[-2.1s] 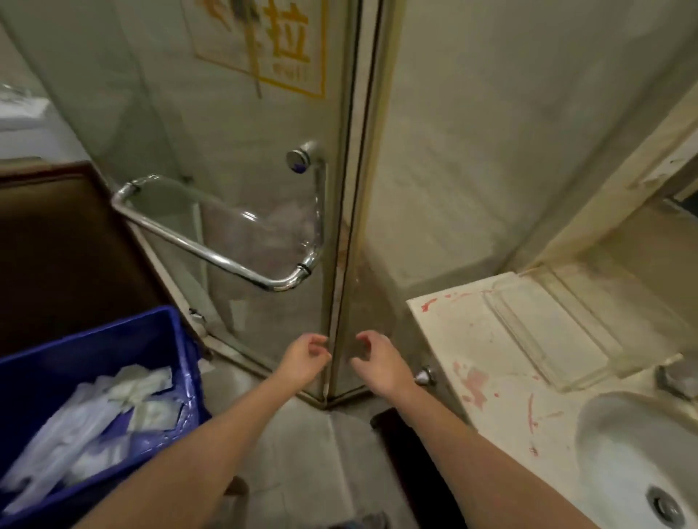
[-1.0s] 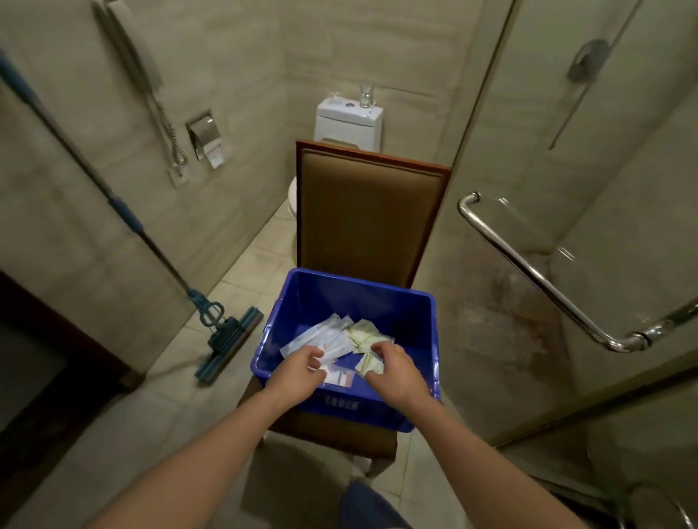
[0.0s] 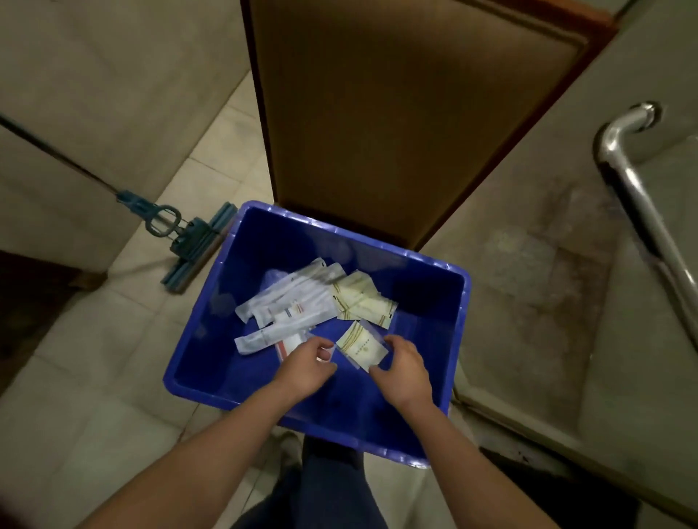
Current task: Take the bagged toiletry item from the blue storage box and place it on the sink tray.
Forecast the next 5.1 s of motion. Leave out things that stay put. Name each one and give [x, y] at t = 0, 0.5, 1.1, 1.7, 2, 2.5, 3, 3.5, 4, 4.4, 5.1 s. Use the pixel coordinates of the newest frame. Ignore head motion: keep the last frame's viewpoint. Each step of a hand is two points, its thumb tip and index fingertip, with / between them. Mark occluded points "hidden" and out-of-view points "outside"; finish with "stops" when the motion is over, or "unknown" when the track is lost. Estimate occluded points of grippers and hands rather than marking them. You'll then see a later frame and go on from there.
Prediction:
pale yellow striped sachet: [361, 346] [358, 342] [355, 342] [339, 329] [322, 314] [319, 312] [313, 311] [296, 327] [269, 348] [263, 377] outside
pale yellow striped sachet: [354, 291] [354, 291] [354, 291] [354, 291] [354, 291] [343, 291] [342, 292] [348, 337] [342, 366] [353, 420] outside
left hand: [333, 363]/[332, 347] [342, 347]/[346, 330] [341, 349]/[344, 332] [339, 328]/[333, 324] [320, 312]/[315, 311] [318, 309]/[313, 309] [312, 310]/[307, 309] [294, 329]/[286, 324] [263, 347]/[256, 339] [257, 379]/[253, 365] outside
right hand: [371, 365]/[384, 338] [363, 353]/[375, 336] [362, 352]/[365, 345] [340, 326]/[344, 313] [347, 300]/[344, 288] [358, 303]/[343, 280] [358, 291]/[348, 285] [357, 332]/[359, 313] [355, 383]/[335, 350] [364, 447]/[360, 411] outside

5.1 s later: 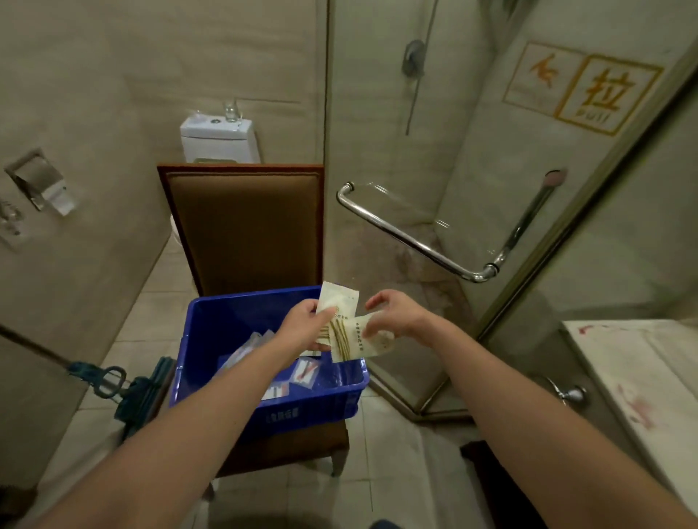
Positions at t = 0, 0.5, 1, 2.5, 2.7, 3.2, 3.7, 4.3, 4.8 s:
pale yellow striped sachet: [337, 308] [424, 333] [553, 364] outside [690, 344] stops
pale yellow striped sachet: [361, 337] [449, 341] [589, 377] outside [696, 346] [689, 343] stops
left hand: [332, 306]/[332, 306] [435, 343]/[424, 330] [576, 380]/[558, 365] outside [695, 339]/[694, 326] [690, 336]/[692, 324] [695, 343]/[696, 336] outside [603, 431]/[590, 410]
right hand: [363, 332]/[364, 307] [451, 338]/[473, 306] [606, 397]/[607, 379] outside outside outside outside outside [645, 451]/[632, 411]

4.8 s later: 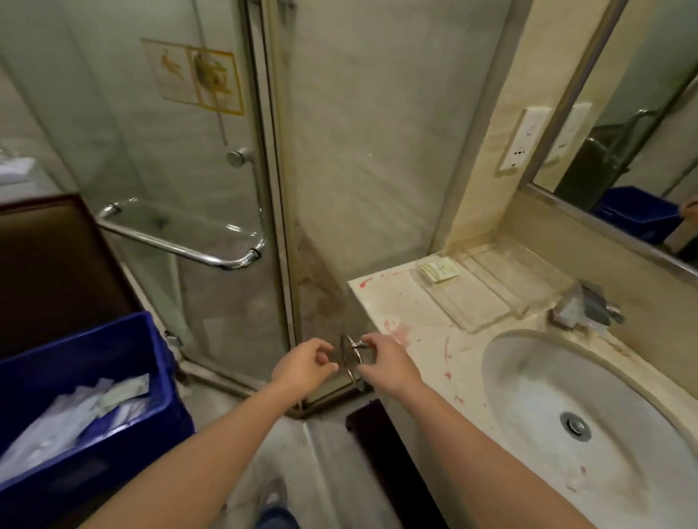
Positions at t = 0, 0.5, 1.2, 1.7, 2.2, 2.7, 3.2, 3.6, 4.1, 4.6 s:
pale yellow striped sachet: [122, 393] [122, 393] [122, 393] [122, 393] [122, 393] [122, 393] [122, 393] [115, 395] [113, 395] [94, 396]
pale yellow striped sachet: hidden hidden hidden hidden hidden [86, 365] [98, 372] [107, 378] [118, 384] [107, 387]
left hand: [338, 363]/[332, 350] [209, 394]/[202, 377] outside outside [1, 433]/outside [65, 407]/[64, 405] [101, 410]/[97, 404] [110, 410]/[109, 403] [109, 409]/[108, 402] [81, 408]/[75, 396]
right hand: [359, 368]/[359, 339] [230, 388]/[230, 351] [21, 424]/[29, 385] outside [38, 402]/[44, 381] [91, 380]/[99, 365] [117, 385]/[119, 373] [125, 390]/[120, 376] [124, 389]/[123, 383] [105, 388]/[103, 385]

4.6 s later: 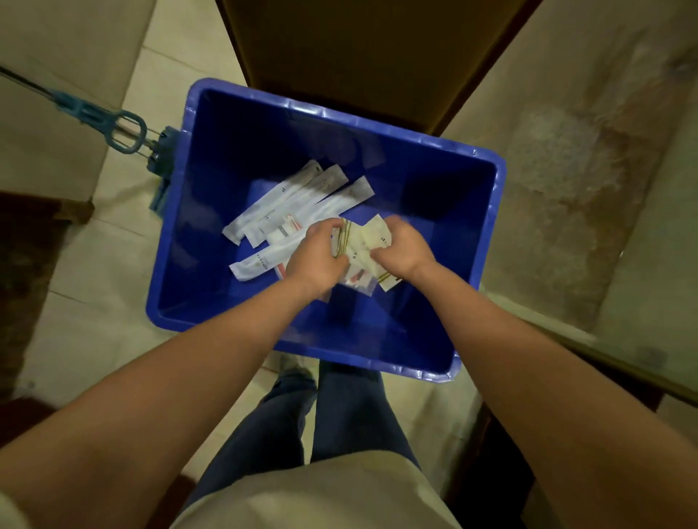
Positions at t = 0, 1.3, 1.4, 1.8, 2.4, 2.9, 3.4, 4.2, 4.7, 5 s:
pale yellow striped sachet: [359, 243] [211, 313] [209, 338] [294, 428] outside outside outside outside outside outside
pale yellow striped sachet: [380, 249] [321, 356] [325, 392] outside outside outside outside outside outside outside
left hand: [343, 255]/[340, 222] [194, 315]/[181, 313] [191, 336]/[172, 338] [263, 449]/[264, 391] outside outside outside outside outside outside
right hand: [377, 251]/[374, 238] [326, 377]/[315, 329] [323, 414]/[301, 389] outside outside outside outside outside outside outside

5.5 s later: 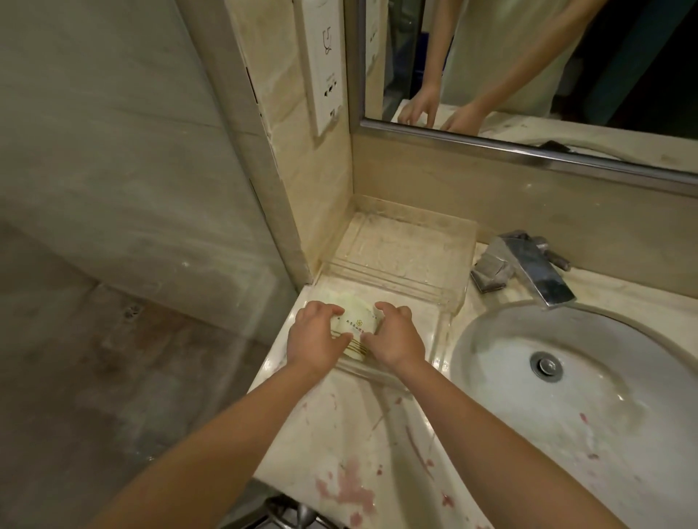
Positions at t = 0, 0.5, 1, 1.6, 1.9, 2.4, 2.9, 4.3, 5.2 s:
pale yellow striped sachet: [354, 325] [358, 332] [355, 341] stops
pale yellow striped sachet: [358, 325] [362, 332] [358, 340] stops
left hand: [349, 331]/[340, 308] [352, 360]/[346, 335] [378, 522]/[354, 481] outside outside unknown
right hand: [361, 333]/[374, 304] [379, 355]/[381, 325] outside/[393, 470] outside outside unknown

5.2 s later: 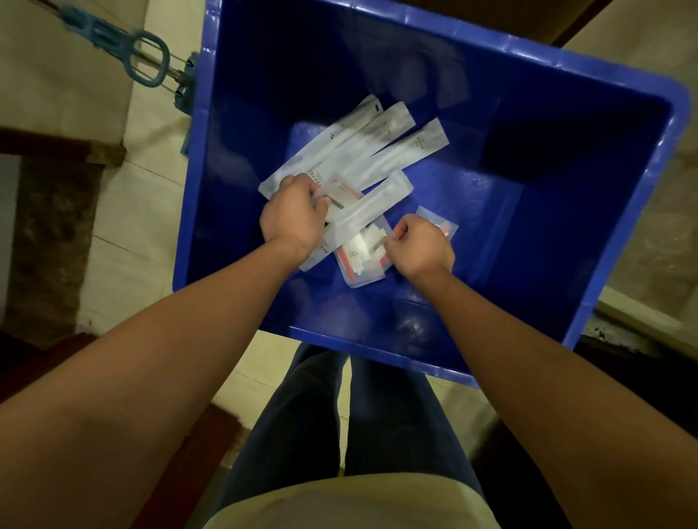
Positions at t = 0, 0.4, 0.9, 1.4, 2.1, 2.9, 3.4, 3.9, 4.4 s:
clear cotton swab packet: [337, 200] [333, 201] [310, 209] [321, 273] outside outside outside outside outside
clear cotton swab packet: [376, 247] [388, 243] [383, 217] [355, 293] hidden outside outside outside outside
left hand: [324, 195]/[314, 195] [315, 192]/[302, 195] [284, 196]/[286, 191] [301, 290]/[289, 256] unknown
right hand: [393, 238]/[396, 242] [415, 240]/[415, 240] [407, 251]/[453, 164] [364, 307]/[447, 253] unknown

